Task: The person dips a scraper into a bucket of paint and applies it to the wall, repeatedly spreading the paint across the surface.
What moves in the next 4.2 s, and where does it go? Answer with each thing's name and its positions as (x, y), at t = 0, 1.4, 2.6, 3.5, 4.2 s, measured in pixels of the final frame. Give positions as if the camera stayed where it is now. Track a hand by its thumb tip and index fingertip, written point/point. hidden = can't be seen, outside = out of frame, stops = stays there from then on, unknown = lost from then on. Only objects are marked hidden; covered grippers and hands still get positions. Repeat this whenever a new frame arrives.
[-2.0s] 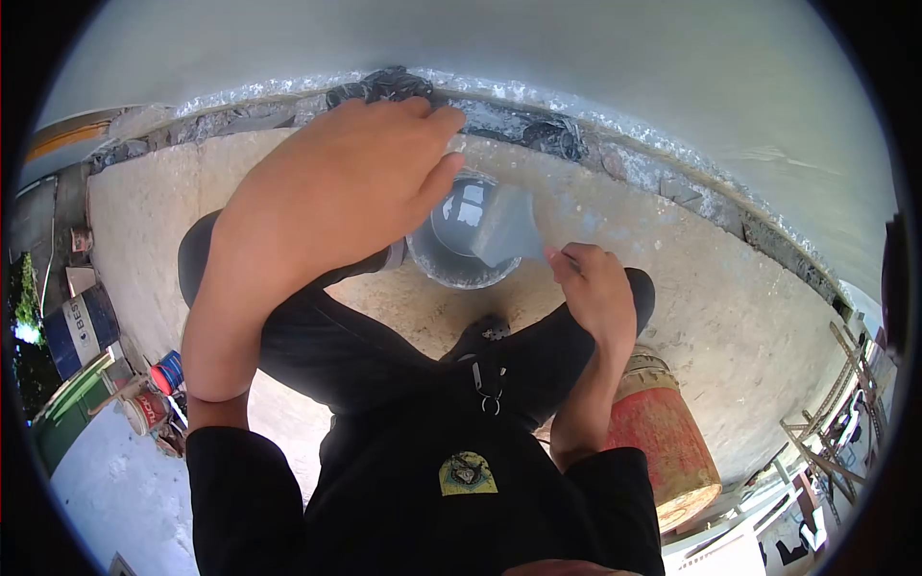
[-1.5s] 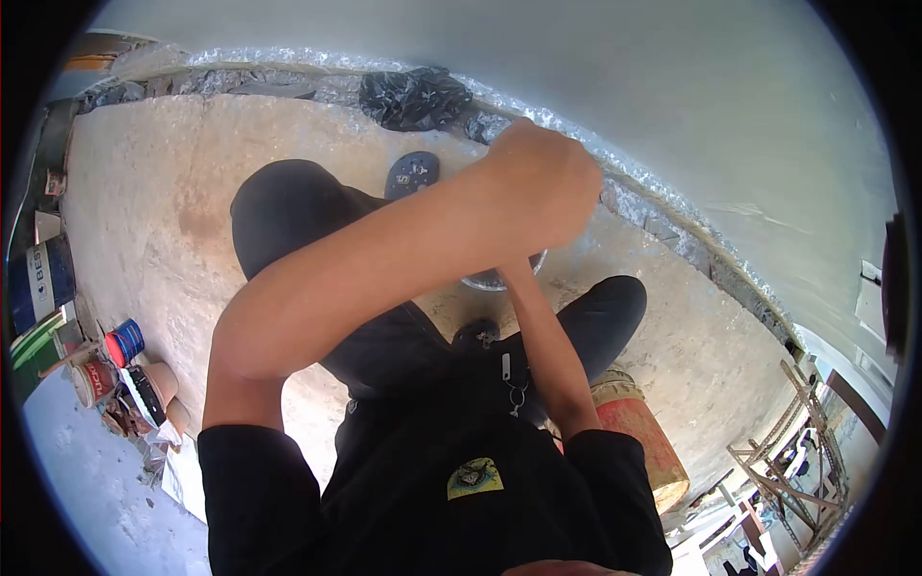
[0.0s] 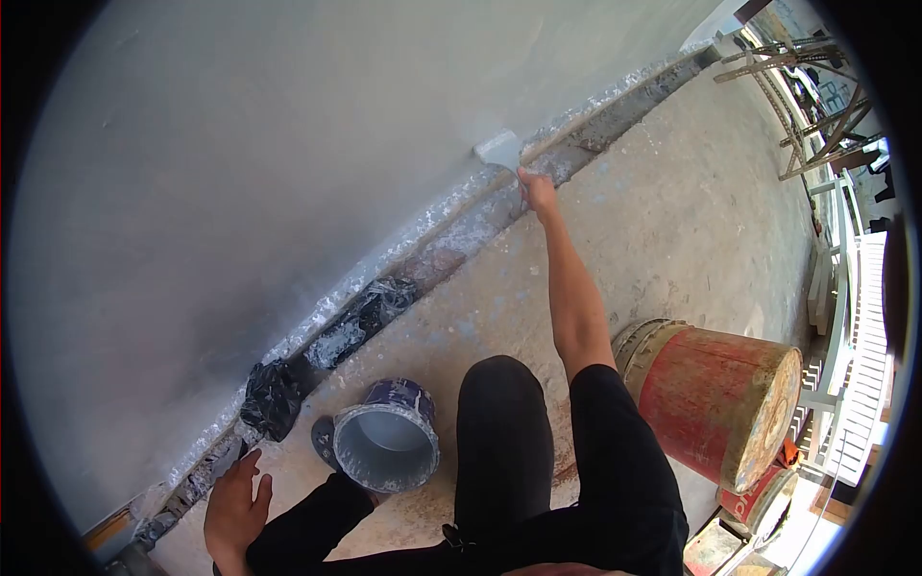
wide grey paint brush: (506, 156) (499, 176) (476, 170) (465, 178) (388, 427)
left hand: (266, 482)/(255, 456) (278, 482)/(270, 456) (280, 477)/(273, 450) (288, 501)/(273, 463) (234, 528)/(216, 498)
right hand: (521, 167)/(520, 187) (513, 182)/(519, 199) (488, 185)/(485, 200) (482, 198)/(484, 220) (412, 431)/(443, 431)

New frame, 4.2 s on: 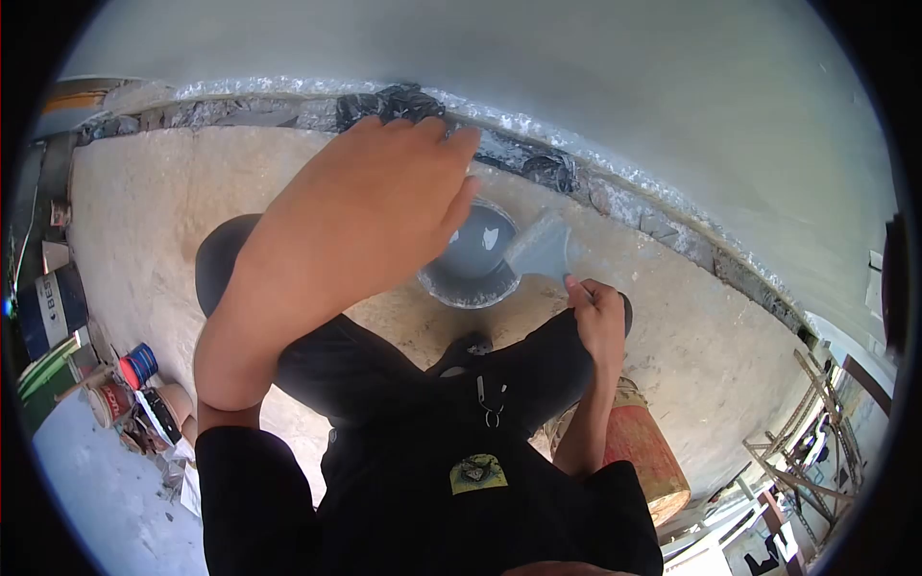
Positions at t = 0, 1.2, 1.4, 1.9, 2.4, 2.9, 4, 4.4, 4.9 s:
wide grey paint brush: (547, 255) (485, 265) (513, 265) (865, 286) (790, 242) hidden (782, 240) (828, 246) (828, 256)
left hand: (455, 186)/(462, 138) (458, 161)/(452, 118) (481, 160)/(473, 115) (485, 169)/(485, 123) (468, 171)/(466, 129) (476, 162)/(473, 124) (471, 189)/(470, 146) (486, 190)/(485, 152) (511, 204)/(511, 162)
right hand: (574, 279)/(574, 300) (502, 282)/(508, 302) (533, 286)/(525, 317) (852, 302)/(831, 314) (784, 259)/(767, 277) (884, 304)/(864, 321) (779, 256)/(763, 274) (816, 259)/(797, 266) (822, 274)/(805, 294)

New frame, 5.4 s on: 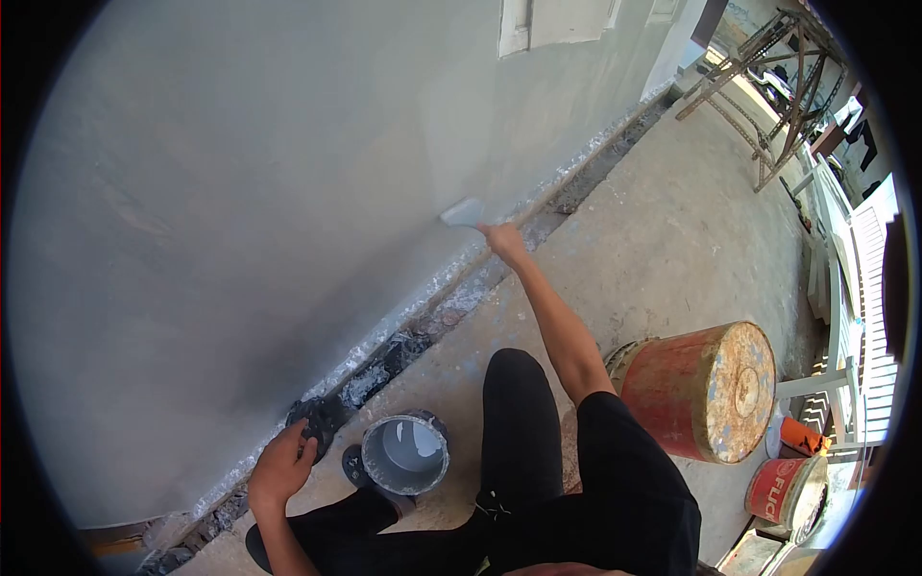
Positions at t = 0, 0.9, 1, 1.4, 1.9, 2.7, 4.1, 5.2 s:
wide grey paint brush: (468, 216) (434, 214) (423, 177) (430, 262) (350, 180) (357, 250) (273, 279) (321, 344)
left hand: (313, 443)/(304, 424) (317, 451)/(307, 430) (320, 450)/(310, 429) (314, 439)/(304, 418) (314, 436)/(303, 412) (324, 441)/(308, 416) (312, 468)/(299, 447) (279, 456)/(271, 438)
right hand: (481, 222)/(495, 239) (449, 224)/(462, 249) (444, 192)/(459, 225) (439, 263)/(451, 284) (373, 205)/(388, 242) (371, 274)/(383, 302) (296, 309)/(313, 334) (329, 355)/(338, 369)

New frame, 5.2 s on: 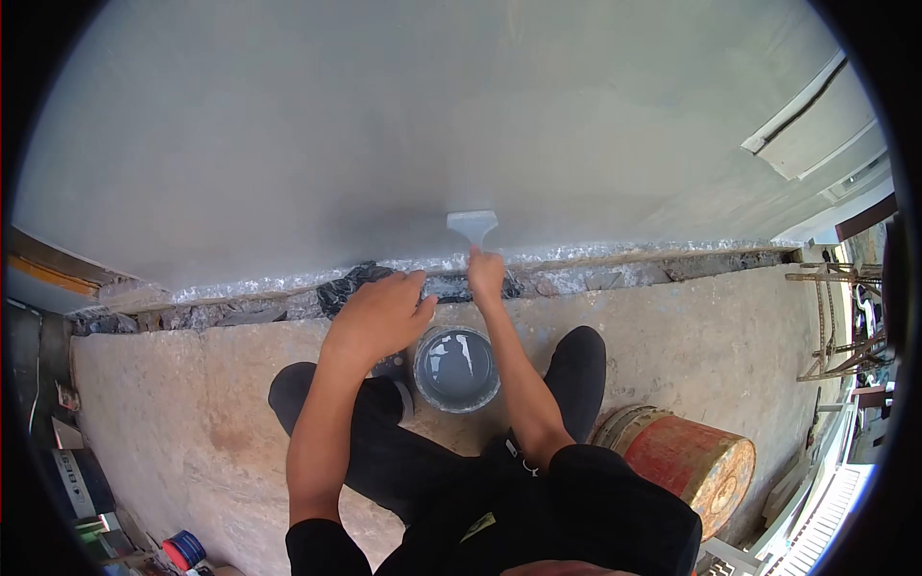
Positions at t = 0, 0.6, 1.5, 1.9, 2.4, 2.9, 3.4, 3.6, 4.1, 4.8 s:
wide grey paint brush: (474, 230) (449, 213) hidden hidden (457, 364) (441, 366) (450, 367) (463, 361) (544, 88) (516, 212)
left hand: (428, 297)/(416, 275) (413, 291)/(397, 285) unknown
right hand: (474, 243)/(470, 260) (449, 242)/(454, 260) unknown

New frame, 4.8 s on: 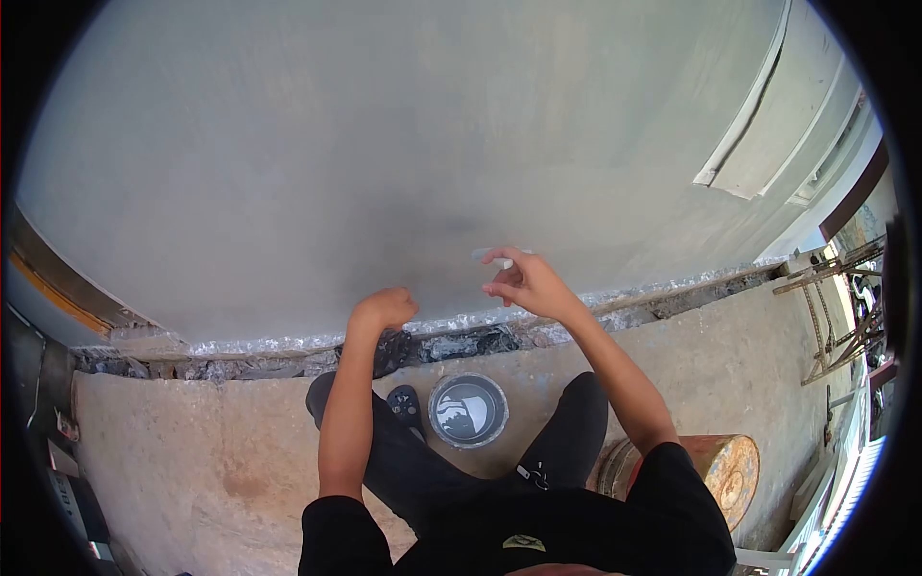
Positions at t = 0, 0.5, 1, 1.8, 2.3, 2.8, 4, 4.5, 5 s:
wide grey paint brush: (504, 262) (470, 71) (451, 223) (474, 152) (515, 214) (521, 199) (521, 321) (517, 345) (480, 403)
left hand: (412, 307)/(408, 309) (419, 306)/(405, 318) (408, 309)/(399, 311) (412, 314)/(403, 316) (413, 315)/(405, 306) (422, 315)/(415, 310) (500, 320)/(502, 301) (507, 349)/(506, 341) (476, 320)/(464, 322)
right hand: (490, 284)/(487, 277) (486, 113)/(459, 94) (469, 243)/(450, 232) (499, 180)/(474, 170) (529, 231)/(519, 225) (540, 240)/(528, 239) (519, 328)/(532, 291) (526, 340)/(515, 342) (489, 412)/(487, 417)

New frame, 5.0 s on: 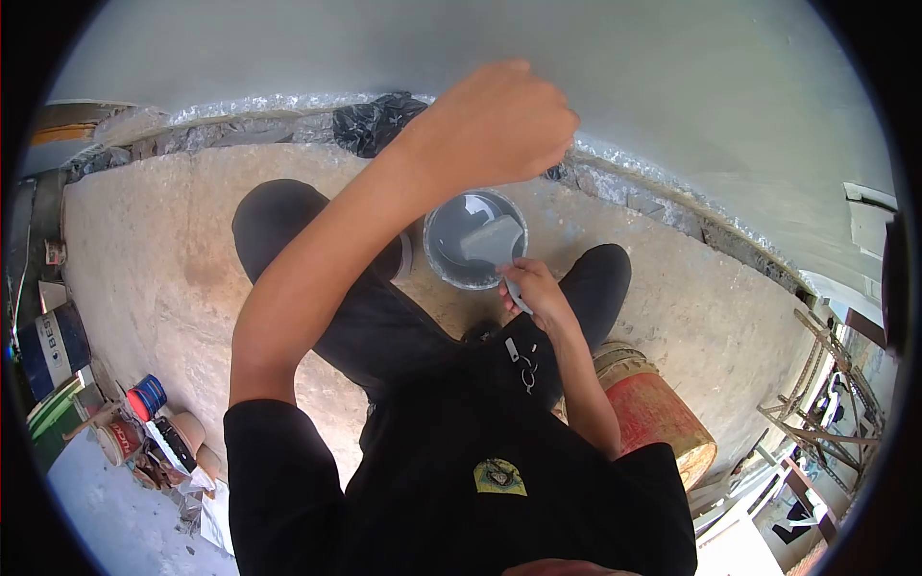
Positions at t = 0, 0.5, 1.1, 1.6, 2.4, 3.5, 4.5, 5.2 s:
wide grey paint brush: (497, 248) (481, 227) (518, 243) hidden hidden (816, 146) hidden hidden
left hand: (565, 143)/(540, 136) (551, 162)/(520, 158) (567, 123)/(555, 121) (572, 96)/(569, 86) (598, 150)/(590, 137) (577, 150)/(571, 130) (569, 176)/(566, 152) (551, 169)/(541, 143)
right hand: (505, 265)/(499, 270) (466, 243)/(462, 245) (527, 270)/(513, 272) unknown

